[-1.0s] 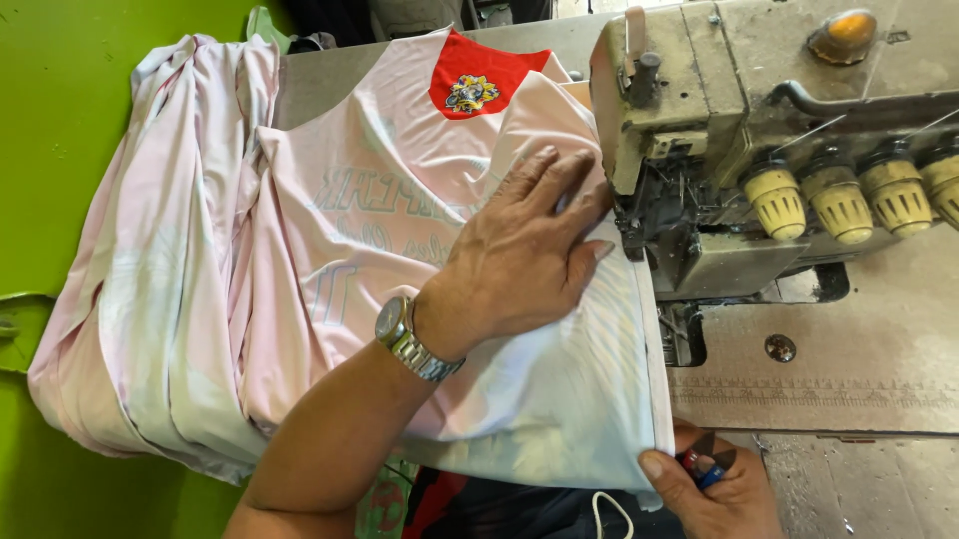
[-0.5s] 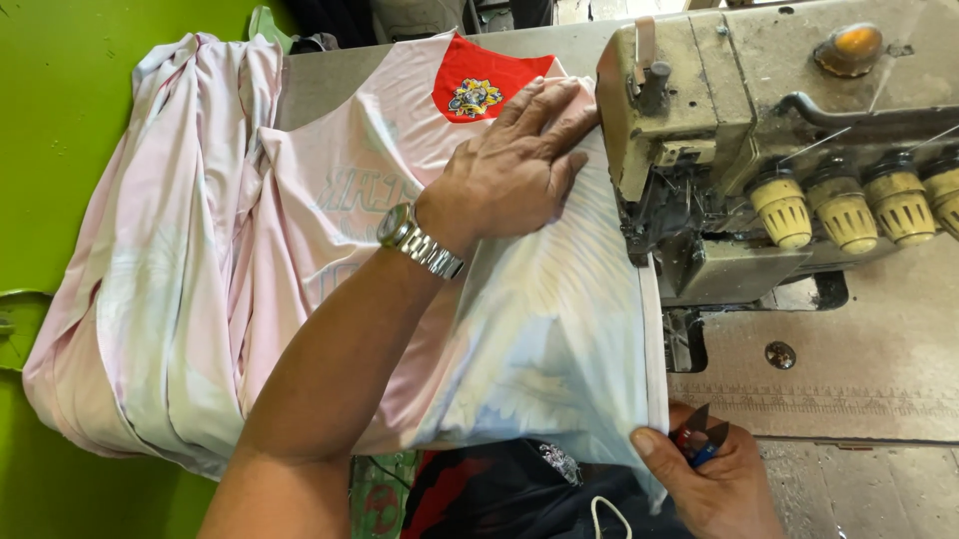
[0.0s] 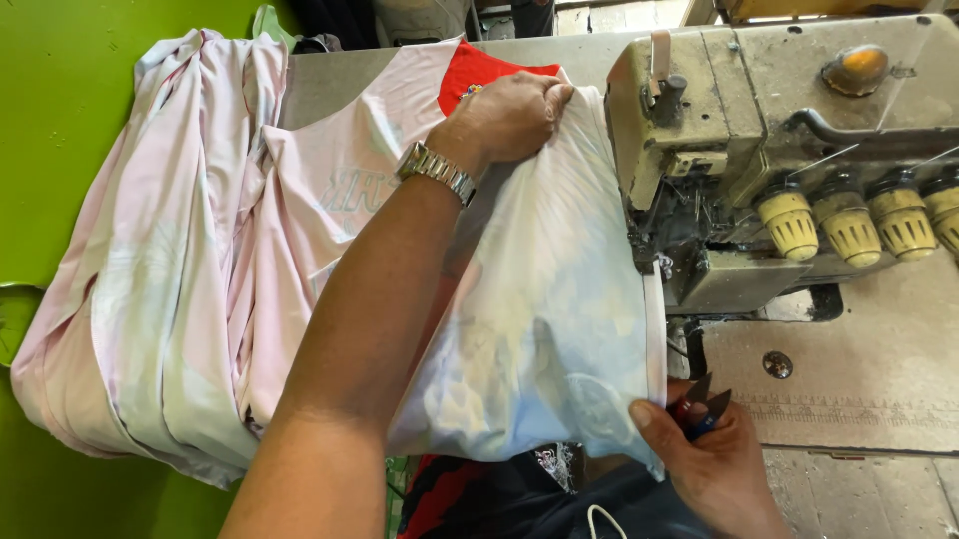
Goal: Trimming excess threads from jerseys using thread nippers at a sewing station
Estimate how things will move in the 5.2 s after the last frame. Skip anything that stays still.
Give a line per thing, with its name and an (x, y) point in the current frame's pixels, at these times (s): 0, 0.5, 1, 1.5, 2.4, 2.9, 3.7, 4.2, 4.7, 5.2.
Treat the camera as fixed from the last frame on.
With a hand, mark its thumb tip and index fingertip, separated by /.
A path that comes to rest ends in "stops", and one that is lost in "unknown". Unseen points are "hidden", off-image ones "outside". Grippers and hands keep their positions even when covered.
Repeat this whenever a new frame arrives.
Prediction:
pink and blue jersey with red patch: (472, 262) (448, 255) (435, 269) (442, 258) (413, 246) (416, 239) (401, 255) (387, 271) (354, 285) (366, 282)
red and blue thread nippers: (700, 410) (690, 423) (682, 453) (703, 464) (718, 370) (681, 367) (651, 521) (696, 412) (602, 274) (617, 324)
left hand: (569, 84)/(566, 110) (609, 276)/(609, 242) (636, 362)/(629, 315) (632, 353)/(621, 294) (605, 242)/(602, 190) (601, 236)/(615, 182) (567, 137)/(549, 115) (494, 194)/(493, 195) (520, 268)/(514, 277) (506, 297)/(505, 308)
right hand: (639, 404)/(656, 419) (634, 419)/(637, 429) (628, 450)/(638, 468) (646, 448)/(646, 480) (664, 352)/(685, 331) (635, 333)/(640, 308) (609, 515)/(590, 481) (668, 433)/(666, 364) (590, 288)/(604, 241) (595, 315)/(588, 291)

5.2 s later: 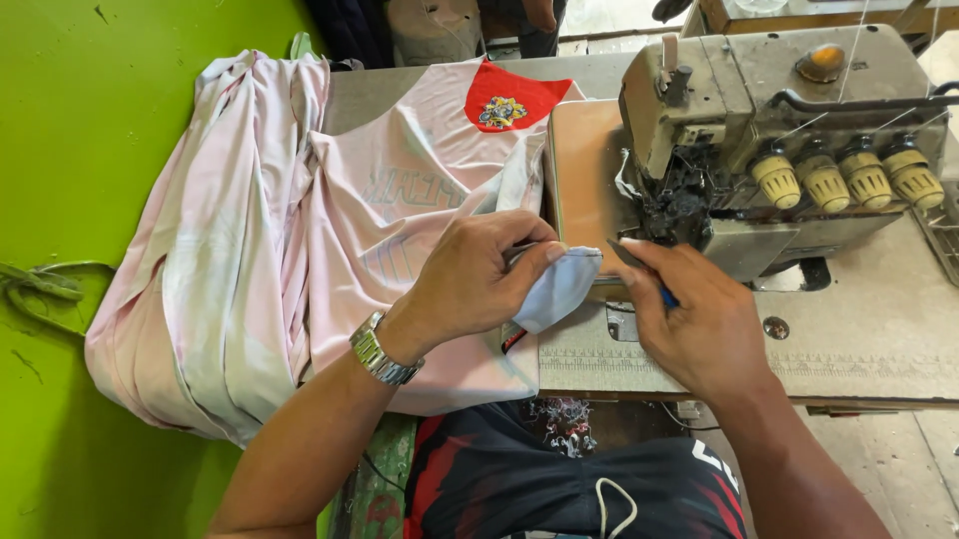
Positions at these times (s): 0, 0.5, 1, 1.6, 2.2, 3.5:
pink and blue jersey with red patch: (435, 232) (427, 246) (439, 270) (443, 266) (471, 261) (501, 250)
red and blue thread nippers: (647, 274) (676, 345) (639, 370) (637, 348) (653, 344) hidden
left hand: (556, 243)/(553, 255) (602, 384)/(603, 381) (594, 508)/(610, 510) (434, 341)/(426, 301) (420, 120)/(398, 110) (486, 149)/(465, 107)
right hand: (627, 267)/(621, 246) (657, 348)/(615, 349) (604, 376)/(595, 354) (617, 350)/(600, 355) (630, 347)/(614, 347) (892, 349)/(875, 346)

